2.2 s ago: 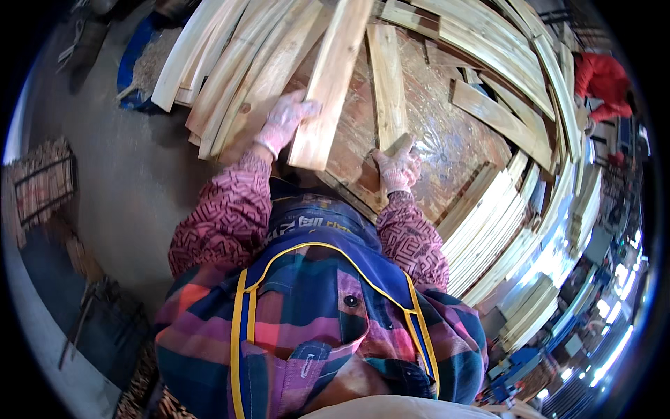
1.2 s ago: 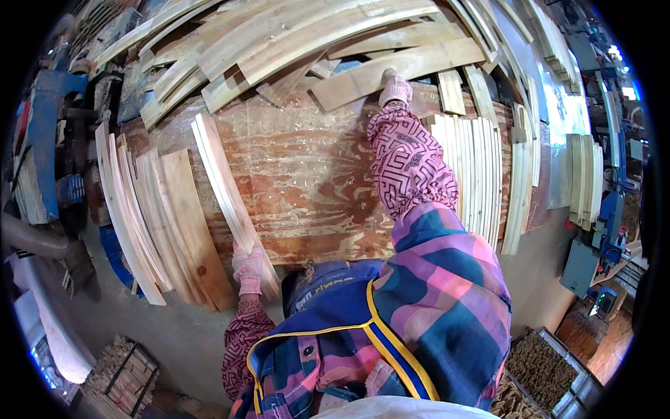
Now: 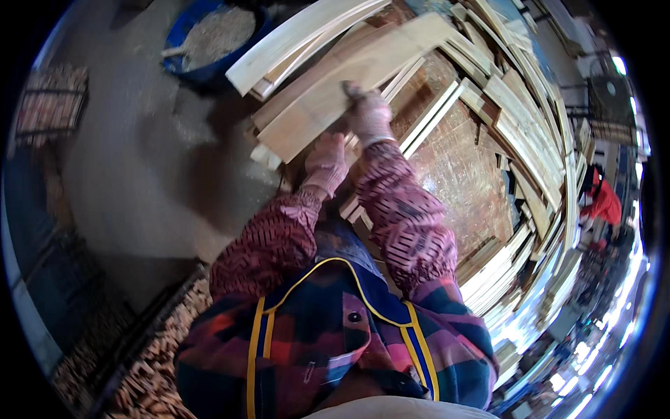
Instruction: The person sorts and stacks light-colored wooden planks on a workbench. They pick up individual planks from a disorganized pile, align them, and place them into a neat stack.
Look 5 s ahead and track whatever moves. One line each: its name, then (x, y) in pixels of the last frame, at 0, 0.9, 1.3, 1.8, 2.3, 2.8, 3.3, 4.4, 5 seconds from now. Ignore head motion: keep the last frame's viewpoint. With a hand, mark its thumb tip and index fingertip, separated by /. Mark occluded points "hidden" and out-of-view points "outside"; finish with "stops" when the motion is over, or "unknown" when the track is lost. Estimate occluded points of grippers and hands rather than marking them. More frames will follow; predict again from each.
pale wooden plank: (424, 128) (424, 128) (423, 134) (410, 120) (412, 115) (402, 122) hidden (402, 131) (390, 127)
pale wooden plank: (431, 131) (431, 131) (434, 140) (416, 126) (417, 119) (405, 127) hidden (400, 135) (391, 135)
wide tan wooden plank: (351, 84) (320, 70) stops
pale wooden plank: hidden (522, 160) (411, 155) (399, 132) (405, 122) (398, 130) hidden (404, 139) (400, 139)
pale wooden plank: hidden (535, 133) (535, 133) (516, 135) (421, 133) (414, 138) hidden (410, 143) (404, 142)
long yellowish wooden plank: hidden (542, 118) (542, 118) (542, 118) (541, 128) (511, 154) (456, 137) (419, 140) (416, 136)
whitish wooden plank: hidden hidden hidden hidden hidden hidden hidden (492, 165) (445, 137)
left hand: (340, 151)/(331, 139) (376, 181)/(364, 133) (395, 182)/(384, 138) (383, 182)/(370, 140) (390, 184)/(372, 139) (388, 182)/(374, 141) (444, 162)/(436, 109) (407, 176)/(407, 136) (446, 180)/(437, 170)
right hand: (344, 99)/(355, 92) (500, 138)/(505, 139) (380, 195)/(383, 194) (498, 126)/(492, 129) (537, 137)/(548, 127) (523, 141)/(517, 138) (476, 130)/(470, 122) (494, 209)/(485, 207) (505, 177)/(519, 158)

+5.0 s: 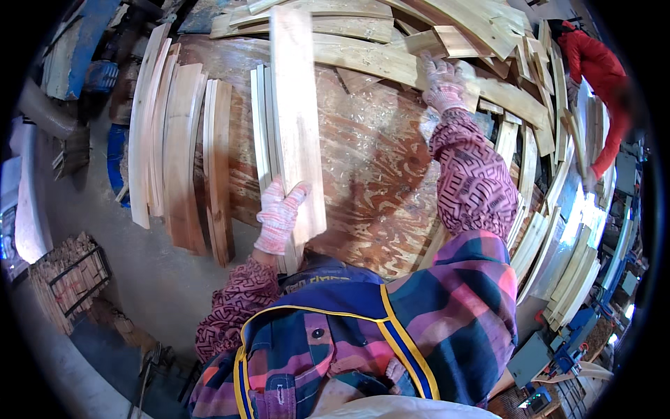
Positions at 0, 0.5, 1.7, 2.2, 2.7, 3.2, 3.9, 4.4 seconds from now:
whitish wooden plank: (298, 126) (325, 142) (307, 145) (228, 155) (269, 147) (269, 149) (270, 152) hidden
pale wooden plank: (366, 58) (349, 147) (325, 149) (250, 152) (274, 149) (275, 149) (276, 149) hidden
pale knotted wooden plank: hidden hidden (361, 117) (310, 129) (296, 149) (310, 149) (281, 145) hidden
pale wooden plank: hidden hidden (329, 67) (329, 67) (347, 92) (320, 157) (298, 141) (298, 141)
left hand: (307, 183)/(302, 174) (338, 191)/(322, 171) (329, 190)/(326, 180) (264, 207)/(259, 193) (296, 196)/(293, 184) (320, 193)/(308, 178) (172, 208)/(166, 196) (160, 212)/(148, 195)
right hand: (426, 91)/(425, 56) (352, 205)/(348, 195) (397, 163)/(395, 156) (328, 213)/(329, 197) (379, 104)/(372, 104) (336, 193)/(345, 183) (370, 99)/(376, 85) outside

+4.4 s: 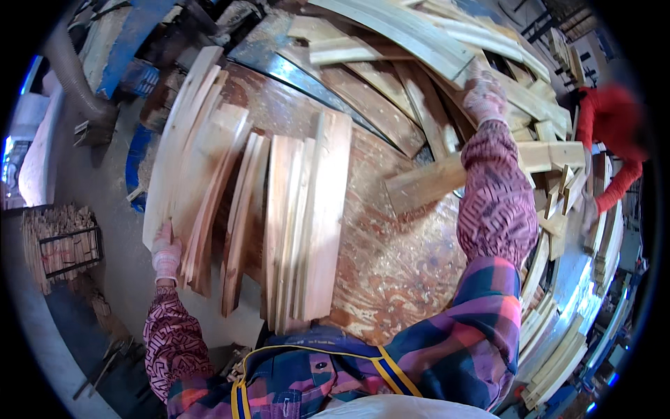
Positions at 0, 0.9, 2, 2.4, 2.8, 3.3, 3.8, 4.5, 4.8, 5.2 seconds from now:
whitish wooden plank: (403, 31) (394, 116) (345, 237) (334, 245) (331, 232) (343, 236) hidden hidden hidden hidden
whitish wooden plank: hidden hidden (387, 155) (348, 243) (341, 233) (354, 240) hidden hidden hidden hidden
pale knotted wooden plank: hidden (416, 129) (426, 224) (417, 246) (351, 229) (361, 237) stops
long tan wooden plank: hidden hidden hidden hidden hidden (437, 216) (417, 184) (409, 226) (248, 235) (247, 213)
brownish wooden plank: (434, 180) (434, 180) (434, 180) (434, 180) (434, 180) (434, 180) (434, 180) (434, 180) (430, 166) (417, 275)
pale knotted wooden plank: (538, 170) (538, 170) (538, 170) (538, 170) (538, 170) (538, 170) (530, 162) (530, 169) (530, 155) (488, 244)
left hand: (174, 241)/(165, 220) (372, 208)/(357, 166) (338, 301)/(317, 274) (342, 296)/(308, 260) (354, 298)/(329, 256) (378, 279)/(359, 236) (411, 243)/(393, 221) (413, 258)/(400, 212) (240, 270)/(239, 241) (246, 244)/(229, 218)
right hand: (462, 91)/(474, 65) (409, 121)/(424, 126) (365, 216)/(384, 208) (383, 280)/(412, 261) (380, 243)/(385, 226) (420, 271)/(436, 265) (456, 171)/(471, 170) (462, 219)/(450, 214) (475, 158)/(474, 173) (434, 292)/(439, 287)

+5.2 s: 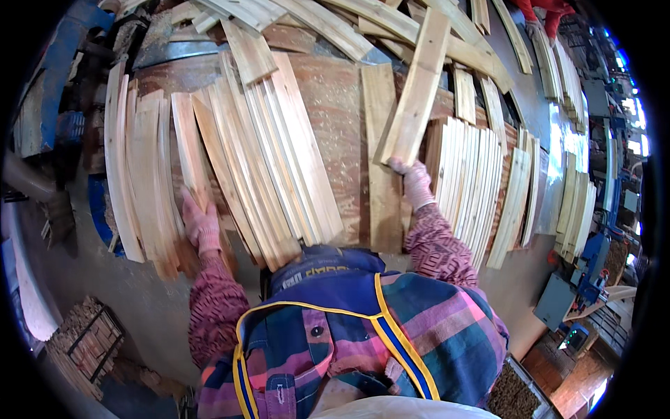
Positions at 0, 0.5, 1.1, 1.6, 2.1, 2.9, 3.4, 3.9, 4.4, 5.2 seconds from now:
long tan wooden plank: (195, 173) (198, 189) (197, 184) (197, 184) (197, 184) hidden hidden hidden hidden hidden
brownish wooden plank: (382, 157) (382, 157) (382, 157) (376, 147) (303, 155) (209, 183) (202, 192) stops
pale knotted wooden plank: (417, 89) (396, 142) (336, 198) (330, 172) hidden hidden hidden hidden hidden hidden
bundle of pale planks on edge: hidden hidden (299, 195) (293, 172) (277, 159) (277, 159) (277, 159) (277, 159) (277, 159) (299, 185)
tan knotted wooden plank: hidden hidden hidden hidden hidden (252, 18) (368, 136) (350, 156) (350, 156) (335, 195)
whitish wooden plank: hidden hidden hidden hidden hidden hidden hidden hidden (328, 175) (244, 193)
left hand: (207, 203)/(182, 186) (213, 198)/(192, 179) (269, 180)/(262, 170) (273, 189)/(263, 180) (280, 199)/(272, 179) (204, 212)/(236, 196) (220, 223)/(196, 198) (242, 173)/(233, 170) (289, 147)/(292, 125) (247, 206)/(251, 205)
right hand: (395, 159)/(400, 157) (378, 175)/(404, 146) (332, 213)/(338, 197) (358, 202)/(392, 178) (304, 195)/(300, 187) (256, 29)/(270, 24) (406, 202)/(382, 190) (374, 96)/(392, 74) (359, 153)/(351, 136) (325, 182)/(342, 162)

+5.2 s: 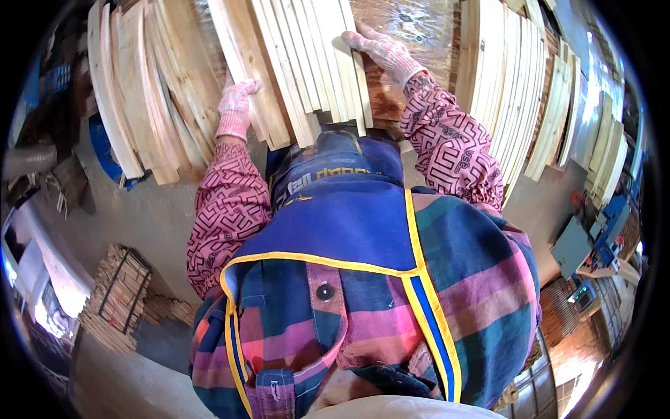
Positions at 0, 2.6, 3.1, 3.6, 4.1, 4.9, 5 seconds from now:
bundle of pale planks on edge: (312, 52) (306, 41) (295, 28) (297, 30) (301, 28) (289, 25) (289, 25)
tan knotted wooden plank: (355, 58) (344, 29) hidden hidden hidden hidden hidden
whitish wooden plank: (247, 68) (245, 44) (247, 37) (250, 40) (255, 40) hidden hidden
pale wooden plank: (468, 63) (457, 119) (431, 106) (447, 119) (461, 77) (461, 77) hidden
left hand: (252, 81)/(257, 81) (257, 78)/(250, 81) (270, 73)/(260, 71) (296, 87)/(270, 56) (268, 67)/(241, 49) (329, 60)/(324, 36) (314, 73)/(303, 46)
right hand: (343, 39)/(362, 26) (410, 213)/(411, 211) (431, 195)/(437, 195) (438, 211)/(442, 209) (409, 174)/(408, 168) (356, 55)/(357, 63) (386, 17)/(384, 8)

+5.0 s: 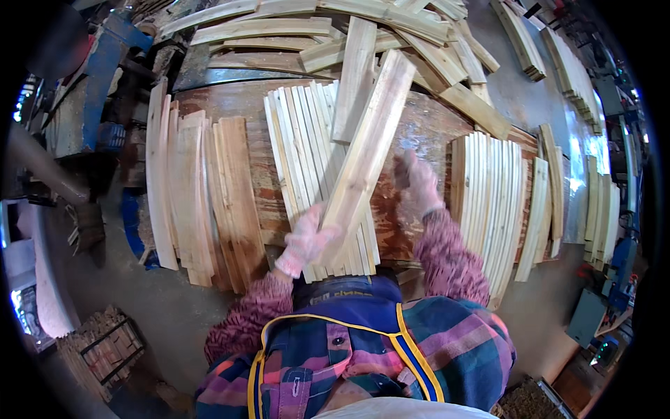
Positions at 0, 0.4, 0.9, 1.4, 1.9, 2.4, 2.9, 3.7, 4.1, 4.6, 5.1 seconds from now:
bundle of pale planks on edge: (314, 178) (314, 178) (314, 178) (314, 178) (333, 195) (402, 211) (435, 208) (442, 196) stops
pale knotted wooden plank: (366, 152) (324, 142) (353, 163) (216, 202) (290, 206) (362, 205) (402, 209) hidden hidden hidden hidden
pale pinkish wooden plank: (355, 79) (369, 96) (326, 157) (255, 198) (232, 179) stops
long pale wooden plank: hidden hidden hidden hidden hidden hidden hidden (373, 24) (565, 159) (559, 191) (559, 191)
pale wooden plank: hidden hidden hidden hidden hidden hidden hidden hidden (399, 38) (400, 38) (375, 87)
left hand: (336, 229)/(329, 203) (308, 240)/(303, 215) (317, 230)/(320, 215) (260, 230)/(240, 212) (304, 203)/(289, 189) (366, 227)/(357, 192) (407, 244)/(398, 204) (350, 165)/(343, 150) (363, 180)/(361, 164) (378, 137)/(373, 121) (374, 128)/(367, 127)
right hand: (394, 173)/(392, 165) (374, 99)/(363, 103) (344, 246)/(354, 234) (387, 200)/(388, 196) (371, 207)/(383, 204) (424, 256)/(442, 248) (449, 256)/(469, 249) (421, 63)/(429, 39) (547, 212)/(572, 216) (425, 85)/(438, 63) (453, 110)/(459, 80)

